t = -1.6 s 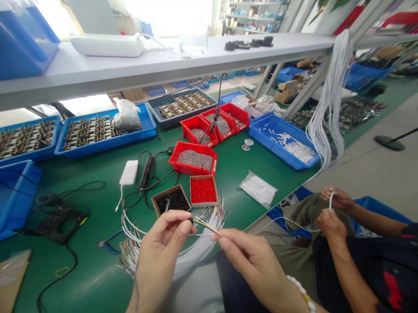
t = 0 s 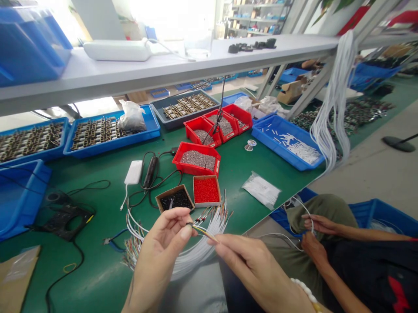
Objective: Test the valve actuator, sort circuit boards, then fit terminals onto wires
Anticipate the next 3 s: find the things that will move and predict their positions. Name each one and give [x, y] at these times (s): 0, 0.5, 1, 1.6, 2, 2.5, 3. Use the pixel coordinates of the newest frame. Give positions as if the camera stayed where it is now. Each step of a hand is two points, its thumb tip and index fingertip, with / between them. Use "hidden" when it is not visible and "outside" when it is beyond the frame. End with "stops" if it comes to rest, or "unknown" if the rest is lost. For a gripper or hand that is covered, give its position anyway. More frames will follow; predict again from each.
white multi-core cable: [209, 236] [198, 236] [211, 241] [232, 255] [231, 255] [223, 237] [222, 234]
small black connector sleeve: [190, 224] [204, 238] [218, 246] hidden hidden hidden hidden
left hand: [188, 225]/[187, 212] [208, 240]/[203, 240] [221, 245]/[227, 248] [210, 196]/[207, 191] [210, 194]/[207, 190] [202, 198]/[201, 199] [202, 206]/[201, 203]
right hand: [216, 246]/[204, 249] [213, 244]/[205, 258] [218, 243]/[207, 229] [243, 225]/[231, 227] [241, 223]/[227, 217] [238, 233]/[225, 217] [236, 241]/[221, 225]

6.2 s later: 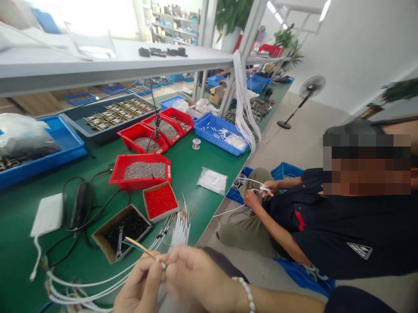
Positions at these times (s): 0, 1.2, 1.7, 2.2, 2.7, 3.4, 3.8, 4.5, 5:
white multi-core cable: [149, 253] [124, 279] [113, 283] [113, 283] hidden hidden hidden hidden hidden
white multi-core cable: hidden hidden hidden [169, 246] [156, 281] [160, 265] [155, 270] [159, 259] [163, 250]
small black connector sleeve: [164, 266] [163, 226] hidden hidden hidden hidden hidden hidden hidden
small red ring: [159, 260] [168, 220] hidden hidden hidden hidden hidden hidden hidden
small black connector sleeve: hidden hidden hidden hidden hidden hidden [139, 238] [155, 244] [155, 245]
right hand: [167, 269]/[166, 275] [163, 225]/[164, 224] [177, 238]/[177, 239] [174, 235]/[175, 236] [168, 230]/[164, 239] [169, 231]/[182, 248] [164, 245]/[185, 258] [167, 248]/[188, 261] [164, 253]/[186, 265]

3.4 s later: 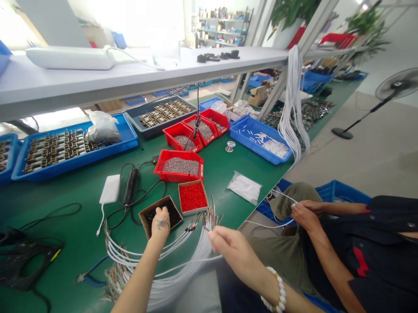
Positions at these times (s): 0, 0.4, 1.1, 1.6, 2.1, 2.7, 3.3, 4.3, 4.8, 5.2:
white multi-core cable: [199, 260] [196, 263] [201, 255] [204, 247] [191, 268] [197, 266] [205, 255] [198, 254] [198, 254] [203, 255]
small black connector sleeve: hidden [181, 228] [197, 239] [198, 240] [189, 239] hidden hidden hidden hidden hidden
left hand: [175, 209]/[172, 205] [182, 225]/[186, 223] [196, 242]/[196, 234] [201, 245]/[201, 238] [188, 236]/[191, 239] [186, 201]/[187, 204] [198, 192]/[196, 192] [191, 250]/[188, 249] [192, 251]/[190, 248] [203, 257]/[202, 259]
right hand: [209, 230]/[219, 250] [206, 243]/[223, 262] [208, 246]/[228, 267] [206, 251]/[227, 270] [206, 244]/[194, 253] [211, 227]/[205, 240] [219, 220]/[208, 223] [202, 257]/[224, 277] [199, 261]/[224, 278] [205, 245]/[203, 271]

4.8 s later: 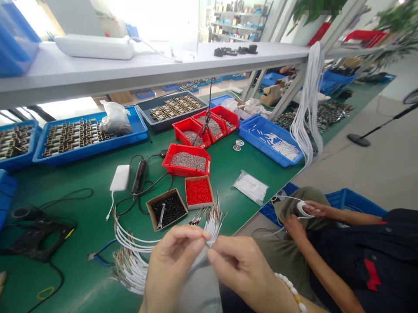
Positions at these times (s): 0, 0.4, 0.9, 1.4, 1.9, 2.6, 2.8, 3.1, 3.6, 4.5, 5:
white multi-core cable: [207, 244] [212, 246] [203, 265] [195, 261] [198, 241] [198, 238] [197, 238] [195, 243] [202, 260] [157, 248] [157, 248]
small black connector sleeve: hidden hidden hidden hidden [207, 257] hidden hidden hidden [228, 193] hidden hidden
small red ring: [204, 239] [201, 241] [197, 242] [193, 244] [201, 245] [204, 248] [202, 252] [198, 255] [225, 184] hidden hidden
left hand: [201, 240]/[199, 238] [212, 248]/[210, 249] [199, 239]/[208, 241] [189, 233]/[193, 243] [205, 244]/[205, 256] [197, 254]/[204, 259] [197, 252]/[202, 258] [197, 256]/[198, 257] [196, 269]/[201, 245] [187, 246]/[184, 243] [199, 245]/[197, 246]
right hand: [208, 251]/[232, 269] [216, 236]/[211, 261] [213, 239]/[207, 260] [207, 250]/[199, 261] [210, 255]/[207, 267] [207, 259]/[203, 251] [207, 260]/[202, 252] [202, 261]/[199, 256] [228, 193]/[220, 187] [207, 218]/[207, 218] [208, 226]/[210, 231]

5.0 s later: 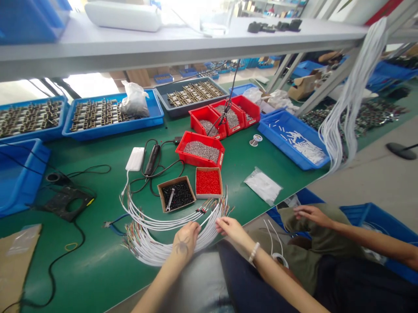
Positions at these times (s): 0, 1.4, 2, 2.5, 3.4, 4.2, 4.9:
white multi-core cable: [206, 225] [207, 234] [210, 242] [209, 245] [207, 241] [215, 221] [220, 242]
small black connector sleeve: hidden [206, 215] [210, 221] [210, 224] [210, 224] [219, 230] hidden
left hand: [203, 233]/[201, 233] [205, 214]/[206, 209] [208, 219]/[211, 215] [208, 221]/[211, 219] [209, 222]/[211, 220] [213, 228]/[212, 228] [212, 188]/[209, 184]
right hand: [215, 216]/[215, 222] [213, 223]/[224, 245] [218, 226]/[228, 250] [218, 224]/[226, 249] [214, 233]/[229, 256] [234, 237]/[226, 258] [239, 215]/[231, 224]

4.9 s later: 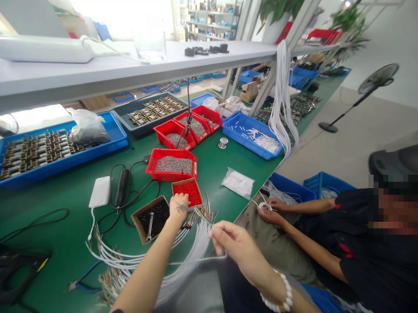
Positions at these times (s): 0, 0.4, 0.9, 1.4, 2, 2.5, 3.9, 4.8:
white multi-core cable: [199, 259] [200, 255] [187, 252] [185, 256] [169, 271] [177, 280] [167, 265] [177, 270]
small black connector sleeve: hidden hidden hidden hidden hidden hidden [177, 283] [179, 220]
small red ring: hidden hidden [179, 233] [180, 255] [163, 249] [174, 254] [172, 273] [177, 211]
left hand: [191, 199]/[188, 196] [195, 196]/[191, 192] [180, 231]/[183, 230] [178, 257]/[175, 256] [158, 243]/[163, 250] [172, 246]/[175, 259] [167, 272]/[170, 282] [169, 279]/[186, 266]
right hand: [212, 225]/[209, 236] [216, 220]/[206, 218] [195, 240]/[207, 264] [183, 258]/[208, 277] [177, 255]/[175, 274] [179, 264]/[184, 281] [175, 289]/[176, 273] [175, 224]/[172, 219]

